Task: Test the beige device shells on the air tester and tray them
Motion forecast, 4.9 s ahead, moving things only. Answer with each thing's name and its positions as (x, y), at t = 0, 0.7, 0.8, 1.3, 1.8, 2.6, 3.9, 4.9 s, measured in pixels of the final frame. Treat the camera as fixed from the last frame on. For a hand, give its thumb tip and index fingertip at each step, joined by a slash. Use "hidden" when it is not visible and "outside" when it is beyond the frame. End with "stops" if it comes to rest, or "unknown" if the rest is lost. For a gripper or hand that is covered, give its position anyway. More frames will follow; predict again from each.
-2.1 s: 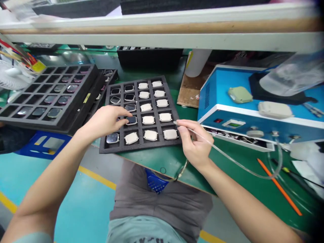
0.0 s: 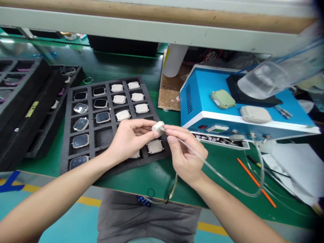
beige device shell: (158, 128) (161, 125) (162, 125) (162, 125) (161, 125) (162, 126) (98, 146) (104, 136)
beige device shell: (103, 117) (103, 117) (103, 117) (103, 117) (103, 117) (103, 117) (103, 117) (157, 119)
clear air hose with nozzle: (230, 184) (233, 182) (234, 183) (234, 183) (234, 183) (234, 183) (240, 199) (247, 185)
left hand: (165, 135)/(162, 126) (165, 133)/(161, 123) (165, 133)/(161, 123) (166, 132)/(160, 122) (165, 132)/(160, 123) (166, 132)/(160, 123) (99, 138)/(109, 135) (163, 119)/(160, 114)
right hand: (171, 137)/(164, 133) (169, 135)/(164, 132) (169, 135)/(164, 131) (169, 134)/(163, 132) (169, 134)/(163, 132) (169, 134)/(162, 132) (166, 145)/(160, 143) (179, 131)/(172, 127)

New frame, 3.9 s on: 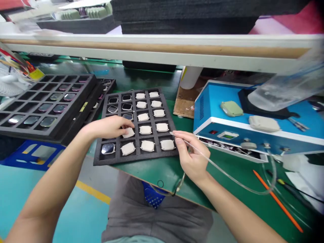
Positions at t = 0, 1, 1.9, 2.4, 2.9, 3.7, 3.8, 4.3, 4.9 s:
beige device shell: (128, 116) (174, 118) (176, 123) (175, 123) (175, 123) (175, 123) (175, 123) (176, 122) (177, 120)
clear air hose with nozzle: (239, 184) (247, 173) (232, 166) (231, 165) (230, 165) (231, 166) (231, 166) (232, 166) (234, 168)
left hand: (127, 129)/(134, 128) (178, 118)/(176, 116) (178, 128)/(179, 122) (177, 128)/(179, 121) (177, 128)/(180, 121) (177, 127)/(180, 121) (177, 128)/(180, 121) (178, 127)/(180, 121) (181, 125)/(180, 120)
right hand: (180, 139)/(174, 136) (192, 128)/(185, 124) (186, 132)/(183, 126) (185, 132)/(181, 127) (185, 131)/(181, 127) (186, 132)/(181, 126) (185, 131)/(181, 127) (186, 131)/(180, 127) (186, 129)/(180, 125)

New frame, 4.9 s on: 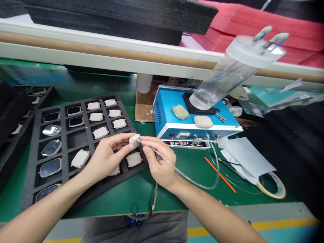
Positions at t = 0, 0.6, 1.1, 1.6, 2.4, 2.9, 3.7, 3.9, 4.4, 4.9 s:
beige device shell: (135, 140) (135, 140) (135, 141) (134, 141) (135, 141) (77, 147) (79, 140) stops
beige device shell: (76, 122) (76, 122) (76, 122) (76, 122) (76, 122) (76, 122) (133, 130) (135, 138) (134, 139) (138, 141)
clear air hose with nozzle: (194, 182) (194, 183) (194, 182) (194, 182) (194, 183) (200, 198) (206, 191) (204, 185) (198, 183) (196, 181)
left hand: (140, 145)/(140, 136) (140, 145)/(140, 137) (139, 146)/(139, 137) (139, 145)/(140, 137) (140, 146)/(140, 138) (74, 142)/(83, 140) (133, 129)/(131, 117) (143, 144)/(139, 125) (141, 144)/(134, 134) (146, 145)/(141, 137)
right hand: (146, 147)/(140, 145) (146, 147)/(139, 145) (146, 147)/(139, 146) (146, 147)/(139, 145) (146, 147)/(139, 145) (143, 161)/(138, 158) (153, 149)/(147, 146) (153, 147)/(147, 143) (150, 147)/(146, 142) (150, 147)/(146, 142)

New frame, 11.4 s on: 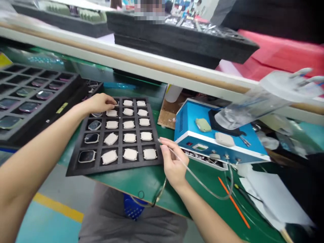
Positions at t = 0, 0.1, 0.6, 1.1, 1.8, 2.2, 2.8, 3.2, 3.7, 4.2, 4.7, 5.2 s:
beige device shell: (115, 103) (115, 102) (155, 122) (162, 133) stops
clear air hose with nozzle: (205, 187) (207, 187) (215, 184) (213, 182) (207, 178) stops
left hand: (116, 107)/(118, 106) (116, 105)/(117, 102) (157, 124)/(153, 121) (165, 137)/(160, 132) (166, 142)/(165, 134) (166, 143)/(166, 135) (165, 143)/(165, 134) stops
right hand: (164, 146)/(160, 143) (163, 145)/(159, 143) (172, 143)/(168, 139) (173, 142)/(170, 137) (170, 143)/(167, 138) stops

